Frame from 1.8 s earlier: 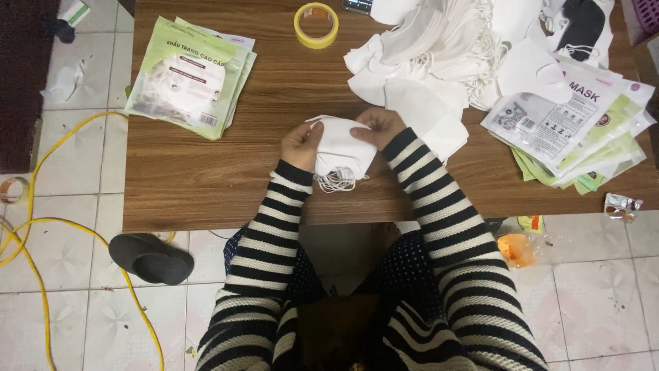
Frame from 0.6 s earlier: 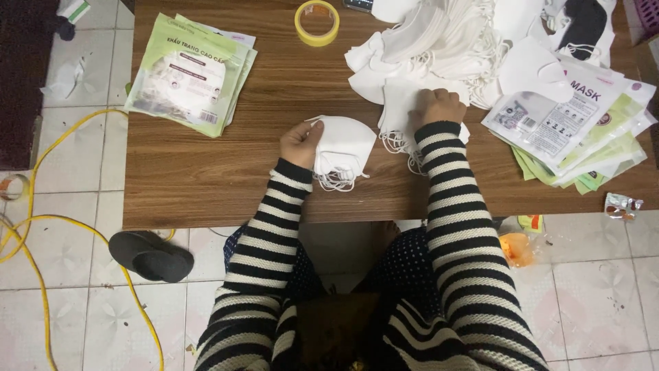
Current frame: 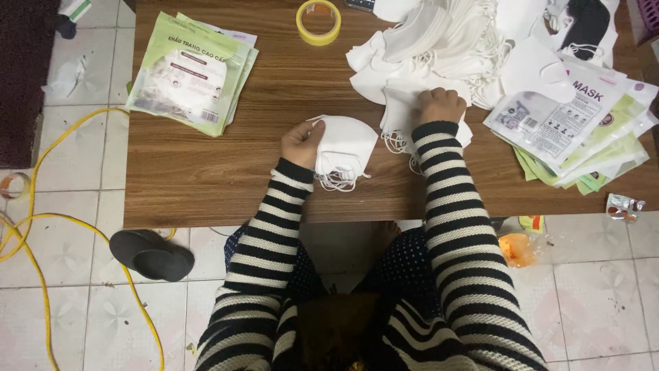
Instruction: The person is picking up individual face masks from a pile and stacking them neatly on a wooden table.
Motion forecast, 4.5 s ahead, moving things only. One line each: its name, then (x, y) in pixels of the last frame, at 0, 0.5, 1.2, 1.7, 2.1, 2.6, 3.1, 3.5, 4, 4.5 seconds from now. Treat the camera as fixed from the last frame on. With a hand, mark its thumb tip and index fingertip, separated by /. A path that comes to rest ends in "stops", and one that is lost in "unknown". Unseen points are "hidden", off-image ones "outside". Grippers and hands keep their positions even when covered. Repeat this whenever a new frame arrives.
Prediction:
white face mask: (410, 106) (384, 113) (346, 142) hidden hidden hidden hidden hidden hidden hidden
white face mask: hidden hidden hidden (408, 104) (380, 106) (344, 137) hidden hidden hidden hidden
white face mask: hidden hidden hidden hidden hidden hidden hidden (408, 104) (374, 116) (346, 143)
right hand: (418, 110)/(422, 99) (394, 101)/(397, 96) (376, 110)/(380, 104) (412, 118)/(422, 101) (386, 109)/(396, 92) (351, 135)/(356, 115) (387, 105)/(393, 96) (414, 113)/(428, 82) (386, 102)/(393, 96) (350, 130)/(356, 124)

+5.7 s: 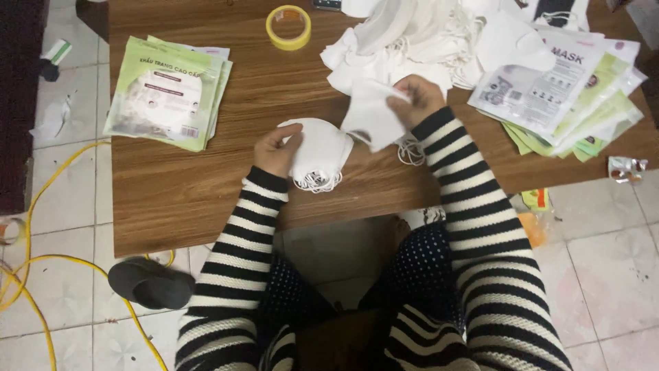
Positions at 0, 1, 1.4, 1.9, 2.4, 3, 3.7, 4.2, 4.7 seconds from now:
stack of white face masks: (319, 151) (318, 168) (326, 157) (333, 161) (288, 147) (287, 148) (292, 150) stops
bunch of white face masks: hidden hidden hidden hidden (326, 178) (332, 178) (371, 122) (370, 123) hidden
white face mask: (375, 111) (319, 164) hidden hidden hidden hidden hidden hidden hidden
white face mask: hidden hidden hidden hidden hidden hidden hidden (374, 118) (346, 151)
left hand: (300, 135)/(297, 124) (299, 156)/(296, 153) (306, 145)/(308, 143) (316, 143)/(315, 143) (262, 139)/(267, 135) (256, 138)/(261, 129) (263, 138)/(271, 131) (274, 142)/(282, 137) (275, 141)/(282, 138)
right hand: (386, 100)/(389, 91) (414, 119)/(420, 94) (404, 129)/(413, 108) (422, 121)/(422, 116) (361, 145)/(363, 133) (327, 182)/(335, 144) (382, 126)/(381, 96) (388, 122)/(382, 103) (357, 132)/(360, 124)

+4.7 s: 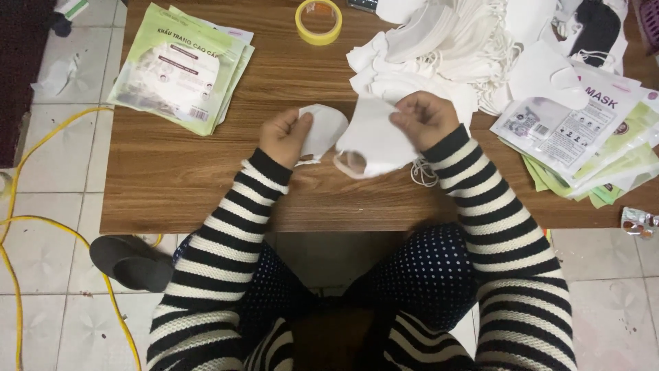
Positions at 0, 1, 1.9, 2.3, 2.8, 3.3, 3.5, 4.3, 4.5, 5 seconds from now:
stack of white face masks: (322, 130) (336, 143) (329, 138) (324, 132) (335, 145) (336, 139) (334, 137) (322, 126) (326, 131) (340, 148)
white face mask: (376, 137) (338, 141) hidden hidden hidden hidden hidden hidden hidden hidden
white face mask: hidden hidden (407, 116) (382, 128) (347, 144) hidden hidden hidden hidden hidden
white face mask: hidden hidden hidden hidden hidden hidden (401, 111) (385, 123) (369, 136) (345, 149)
left hand: (303, 114)/(310, 113) (314, 119)/(321, 116) (305, 117)/(312, 115) (304, 114)/(312, 111) (321, 124)/(329, 122) (311, 119)/(317, 116) (310, 116)/(316, 114) (301, 112)/(307, 110) (306, 116)/(313, 113) (327, 127)/(330, 121)
right hand: (392, 119)/(397, 111) (415, 112)/(419, 95) (428, 105)/(426, 101) (399, 107)/(403, 102) (361, 126)/(365, 122) (400, 108)/(401, 100) (416, 116)/(420, 93) (395, 107)/(397, 103) (382, 119)/(386, 108) (353, 134)/(358, 127)

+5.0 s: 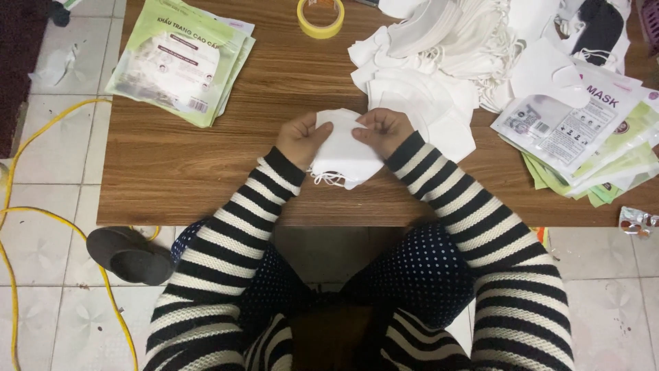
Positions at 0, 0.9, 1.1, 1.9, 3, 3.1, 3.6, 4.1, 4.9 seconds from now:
stack of white face masks: (340, 146) (332, 132) (330, 129) (326, 132) (336, 136) (332, 134) (329, 130) (329, 131) (339, 141)
white face mask: hidden (398, 116) (397, 114) (362, 146) hidden hidden hidden hidden hidden
white face mask: hidden hidden hidden hidden hidden hidden (400, 107) (404, 107) (352, 149)
left hand: (328, 125)/(331, 119) (312, 112)/(317, 108) (311, 111)/(315, 107) (317, 113)/(323, 110) (318, 123)/(329, 116) (317, 123)/(325, 113) (318, 120)/(323, 109) (318, 119)/(323, 110) (338, 122)/(338, 121)
right hand: (354, 132)/(359, 126) (408, 118)/(413, 105) (410, 117)/(412, 105) (370, 129)/(372, 121) (422, 114)/(415, 92) (421, 110)/(413, 93) (425, 107)/(418, 100) (430, 103)/(431, 84) (373, 135)/(372, 129)

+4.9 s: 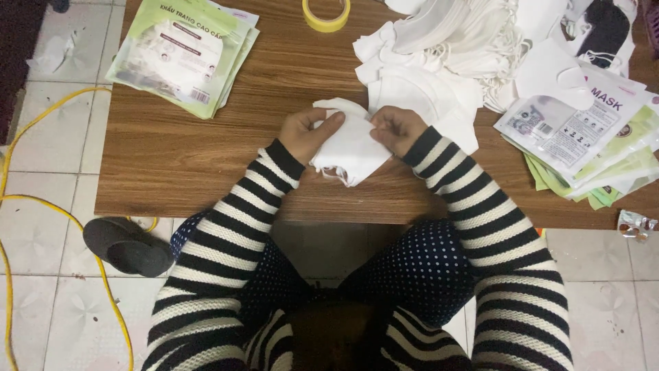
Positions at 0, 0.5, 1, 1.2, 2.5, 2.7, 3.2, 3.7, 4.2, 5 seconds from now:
white face mask: (353, 146) (344, 135) hidden hidden hidden hidden hidden hidden hidden hidden
white face mask: hidden hidden (401, 104) (392, 106) (342, 130) hidden hidden hidden hidden hidden
white face mask: hidden hidden hidden hidden (395, 108) (395, 97) (353, 125) (344, 129) hidden hidden
left hand: (340, 118)/(339, 118) (323, 114)/(328, 117) (319, 111)/(324, 114) (313, 108)/(319, 112) (318, 110)/(324, 115) (313, 109)/(319, 111) (320, 107)/(327, 111) stops
right hand: (374, 133)/(373, 127) (415, 113)/(423, 88) (417, 105)/(418, 96) (414, 95)/(416, 92) (414, 114)/(410, 89) (414, 92)/(417, 87) (377, 117)/(379, 114) (388, 111)/(389, 104) (430, 108)/(423, 77) (446, 95)/(445, 94)

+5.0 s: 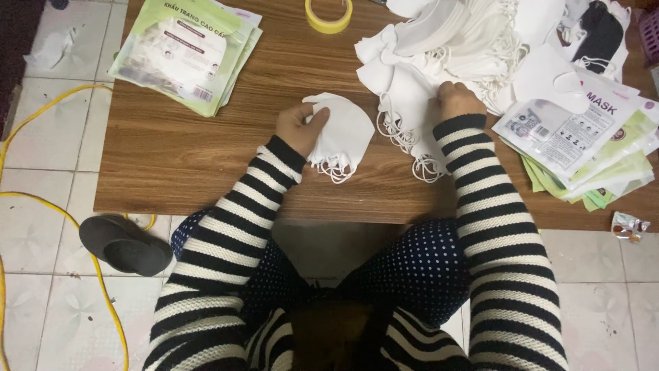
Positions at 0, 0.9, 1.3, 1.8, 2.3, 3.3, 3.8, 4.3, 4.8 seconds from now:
stack of white face masks: (342, 132) (337, 132) (347, 134) (349, 137) (351, 138) (358, 140) (351, 146) (350, 135) (355, 137)
white face mask: (412, 98) (388, 103) (351, 129) (351, 133) hidden hidden hidden hidden hidden
white face mask: hidden hidden hidden (416, 96) (417, 98) (361, 140) hidden hidden hidden
white face mask: hidden hidden hidden hidden hidden (422, 101) (418, 93) (369, 126) (357, 131)
left hand: (324, 109)/(327, 110) (320, 107)/(323, 107) (330, 109)/(330, 109) (326, 124)/(327, 90) (327, 125)/(336, 115) (337, 117)/(338, 114) (338, 126)/(342, 121) (328, 106)/(335, 104) (328, 107)/(335, 107)
right hand: (446, 98)/(445, 97) (409, 100)/(412, 87) (373, 126)/(376, 114) (424, 111)/(439, 82) (433, 96)/(435, 91) (429, 113)/(449, 85) (439, 97)/(439, 90) (391, 118)/(394, 113) (405, 110)/(407, 100)

